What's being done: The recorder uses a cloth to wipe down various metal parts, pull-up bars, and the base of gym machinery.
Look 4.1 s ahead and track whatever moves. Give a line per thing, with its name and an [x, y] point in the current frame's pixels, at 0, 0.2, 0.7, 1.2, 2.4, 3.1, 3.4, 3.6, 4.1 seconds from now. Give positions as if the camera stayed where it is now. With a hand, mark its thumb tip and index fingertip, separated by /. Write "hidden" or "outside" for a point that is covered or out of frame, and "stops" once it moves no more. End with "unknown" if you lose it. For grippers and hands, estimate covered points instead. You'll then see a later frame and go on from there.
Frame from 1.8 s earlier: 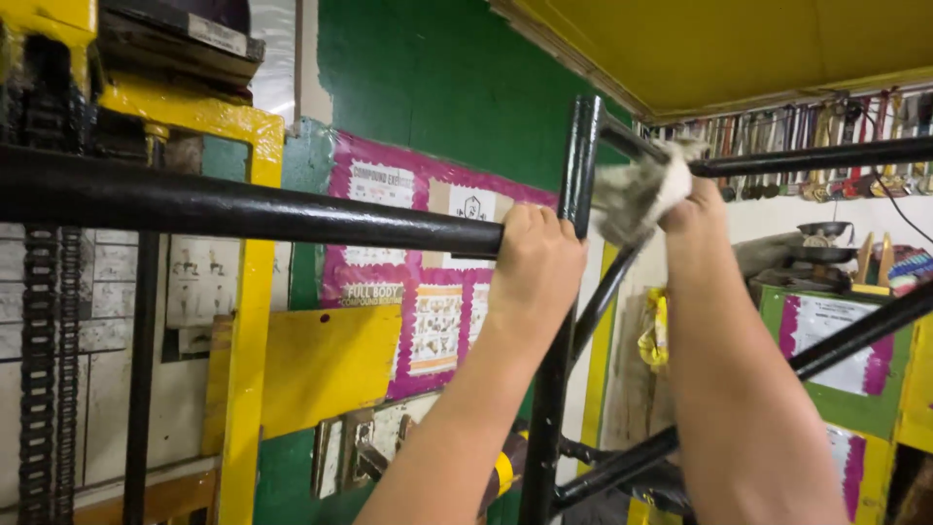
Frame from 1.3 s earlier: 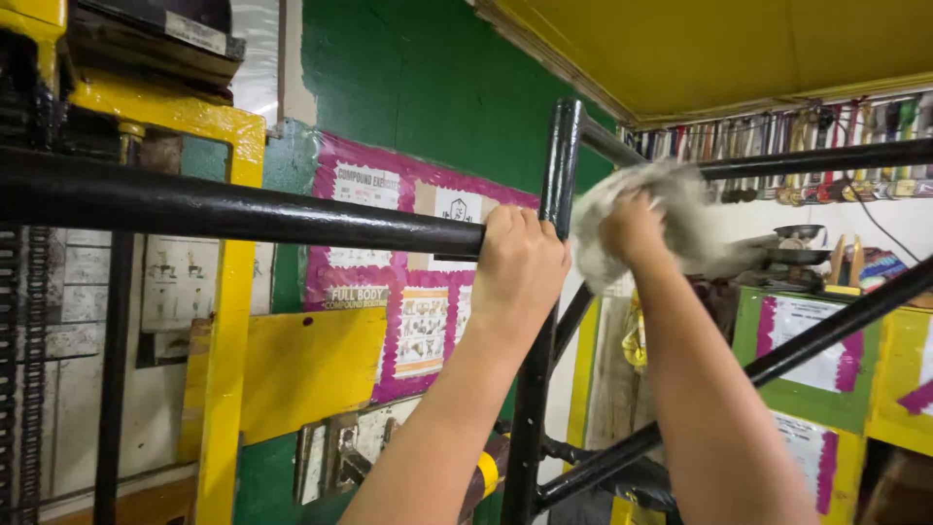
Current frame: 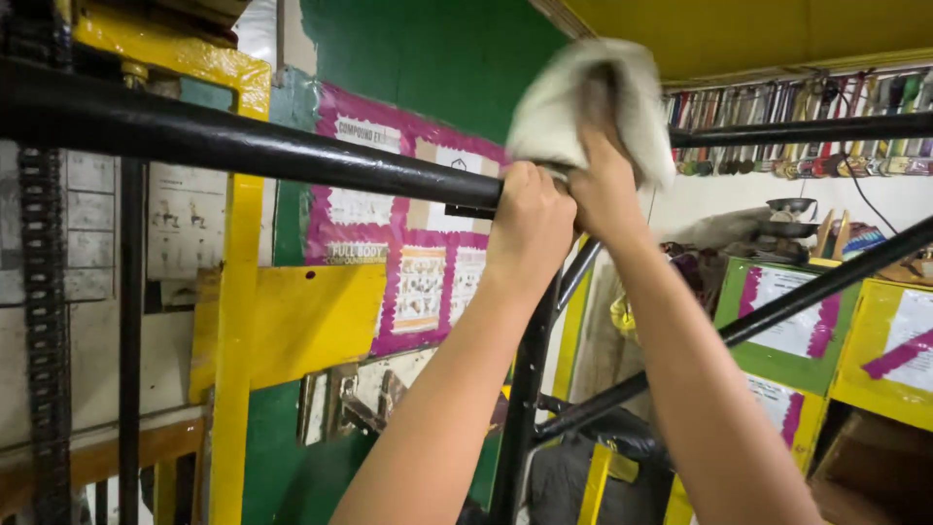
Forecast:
cream waffle-weave cloth: [586, 109] [594, 200] [577, 306] [473, 455] [382, 264] [553, 347] [521, 469] [537, 351] [519, 476]
left hand: [559, 200]/[547, 197] [552, 251]/[544, 200] [545, 364]/[558, 309] [437, 419]/[473, 400] [353, 266]/[331, 253] [549, 368]/[506, 309] [541, 443]/[489, 395] [576, 366]/[511, 310] [512, 436]/[489, 407]
right hand: [572, 161]/[580, 116] [575, 226]/[563, 225] [579, 350]/[579, 323] [524, 503]/[478, 415] [574, 372]/[603, 398] [583, 384]/[606, 403] stops

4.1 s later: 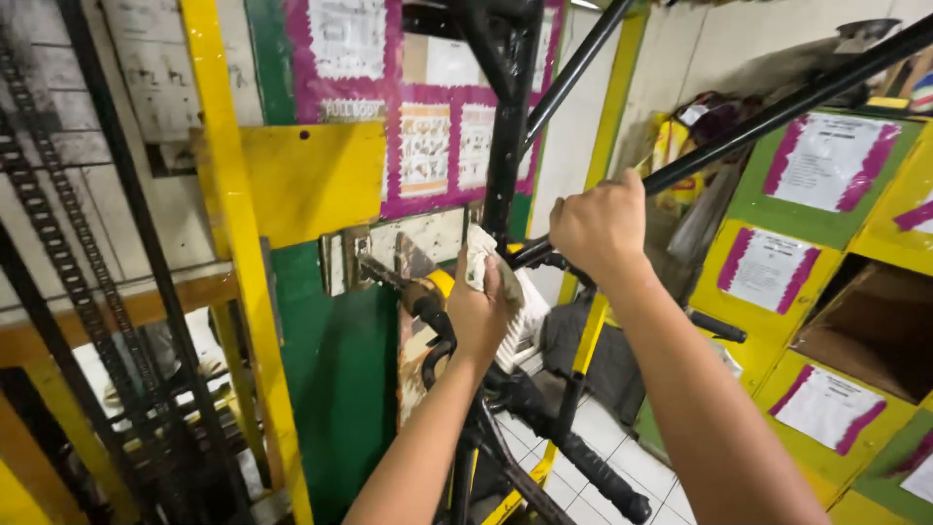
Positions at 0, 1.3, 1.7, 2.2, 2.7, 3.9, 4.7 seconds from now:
cream waffle-weave cloth: [499, 292] [474, 222] [471, 391] [526, 512] outside [492, 475] [461, 452]
left hand: [492, 258]/[474, 236] [534, 277]/[528, 225] [506, 405]/[500, 366] [530, 506]/[537, 499] outside [520, 517]/[502, 462] [494, 497]/[480, 466]
right hand: [559, 207]/[579, 229] [525, 297]/[519, 236] [540, 455]/[516, 388] outside/[652, 499] outside outside/[543, 492] outside/[545, 499]

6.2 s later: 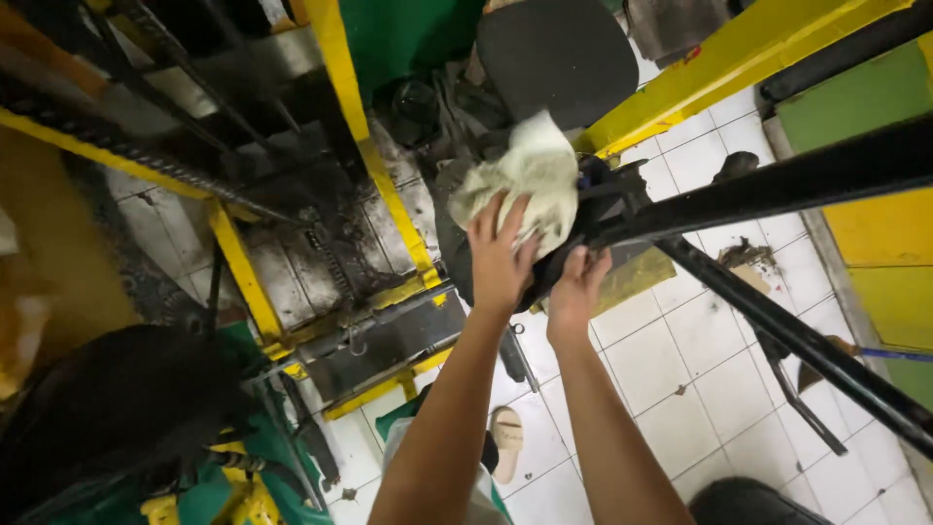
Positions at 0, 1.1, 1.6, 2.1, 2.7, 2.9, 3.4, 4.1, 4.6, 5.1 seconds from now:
cream waffle-weave cloth: [522, 187] [469, 262] [506, 292] [480, 249] [461, 220] [379, 261] [426, 344] [428, 319] [406, 267] [493, 340]
left hand: [536, 241]/[529, 199] [473, 298]/[453, 263] [501, 335]/[504, 309] [470, 305]/[471, 271] [456, 270]/[448, 237] [421, 262]/[418, 252] [415, 298]/[412, 298] [420, 283]/[423, 272] [425, 287]/[429, 272] [493, 400]/[511, 376]
right hand: [581, 250]/[599, 244] [560, 321]/[549, 316] [529, 385]/[516, 375] [525, 347]/[518, 337] [500, 281]/[503, 264] [500, 283]/[506, 275] [501, 285]/[506, 275] [500, 281]/[503, 271] [501, 283]/[504, 266] [512, 353]/[529, 326]

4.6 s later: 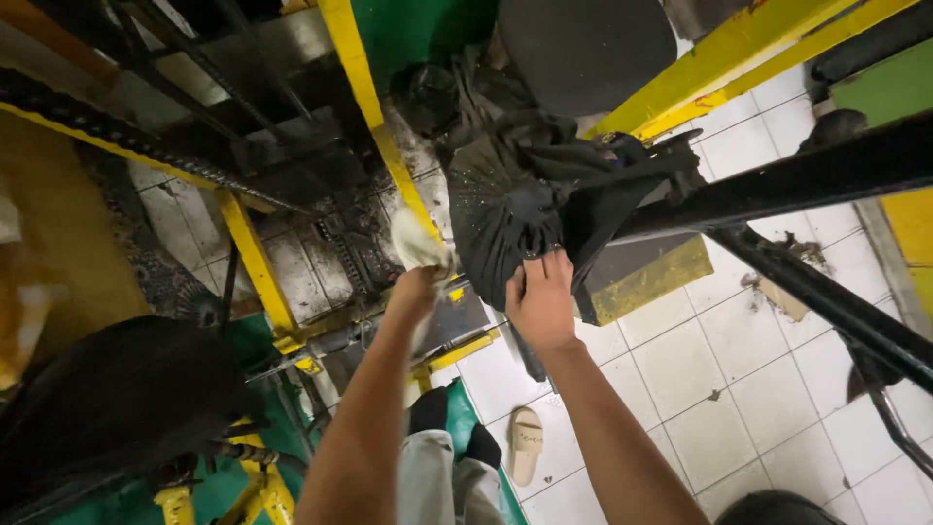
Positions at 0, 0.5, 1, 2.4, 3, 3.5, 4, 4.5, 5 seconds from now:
cream waffle-weave cloth: [418, 255] [510, 338] [615, 288] [539, 326] [510, 286] [475, 217] [491, 190] [465, 105] [495, 252]
left hand: [439, 278]/[443, 262] [509, 405]/[530, 379] [552, 270]/[552, 246] [561, 275]/[543, 271] [440, 277]/[463, 273] [427, 265]/[455, 261] [410, 281]/[436, 280] [416, 325]/[429, 319] [411, 323]/[421, 319]
right hand: [521, 274]/[524, 254] [531, 353]/[552, 322] [628, 309]/[643, 287] [565, 304]/[578, 299] [494, 331]/[475, 287] [467, 270]/[472, 244] [466, 246]/[466, 227] [457, 202]/[455, 164] [452, 273]/[447, 261]

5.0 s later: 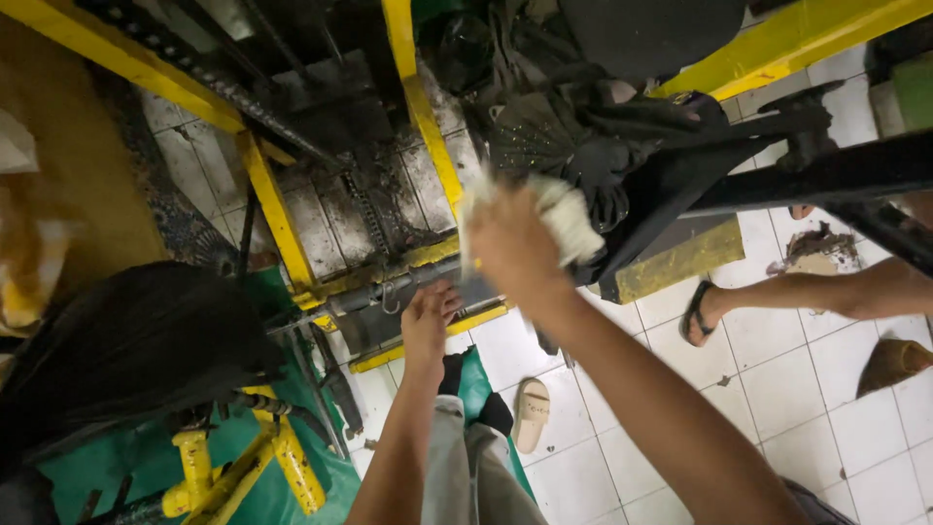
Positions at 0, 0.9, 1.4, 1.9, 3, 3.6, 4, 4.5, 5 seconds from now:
cream waffle-weave cloth: [539, 222] [594, 278] [480, 291] [489, 270] [474, 418] [526, 473] outside outside outside
left hand: [441, 290]/[450, 287] [510, 292]/[518, 289] [469, 331]/[475, 327] [435, 331]/[444, 324] [402, 427]/[437, 420] [515, 480]/[516, 425] outside outside outside
right hand: [491, 240]/[485, 227] [645, 256]/[625, 230] [549, 258]/[521, 254] [526, 255]/[508, 244] [548, 506]/[549, 475] outside outside outside outside

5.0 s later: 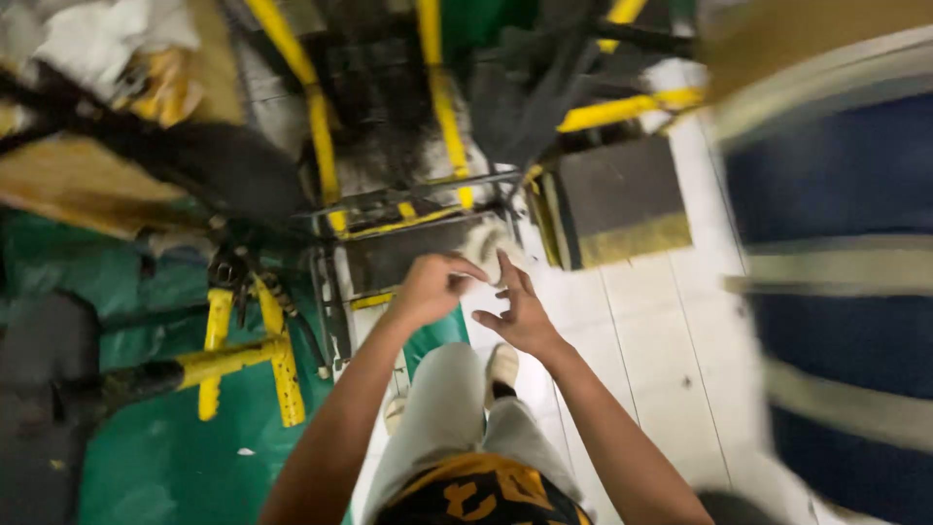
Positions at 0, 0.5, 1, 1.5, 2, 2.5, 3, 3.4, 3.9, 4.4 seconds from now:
cream waffle-weave cloth: [488, 248] [425, 302] [433, 376] [447, 360] [375, 315] [429, 218] [318, 198] [222, 114] [204, 119] [294, 153]
grey-beige rag: outside outside outside outside outside outside outside outside outside [330, 118]
left hand: [459, 283]/[479, 274] [406, 391]/[397, 378] [428, 404]/[414, 391] [432, 366]/[427, 349] [356, 316]/[357, 297] [403, 223]/[398, 209] [323, 202]/[322, 198] [229, 126]/[210, 109] [216, 133]/[193, 111] [292, 159]/[286, 149]
right hand: [479, 311]/[496, 257] [457, 311]/[446, 298] [466, 376]/[442, 364] [459, 361]/[448, 340] [400, 323]/[401, 299] [448, 213]/[446, 210] [345, 199]/[344, 186] [217, 65]/[206, 46] [111, 6]/outside [342, 130]/[341, 133]

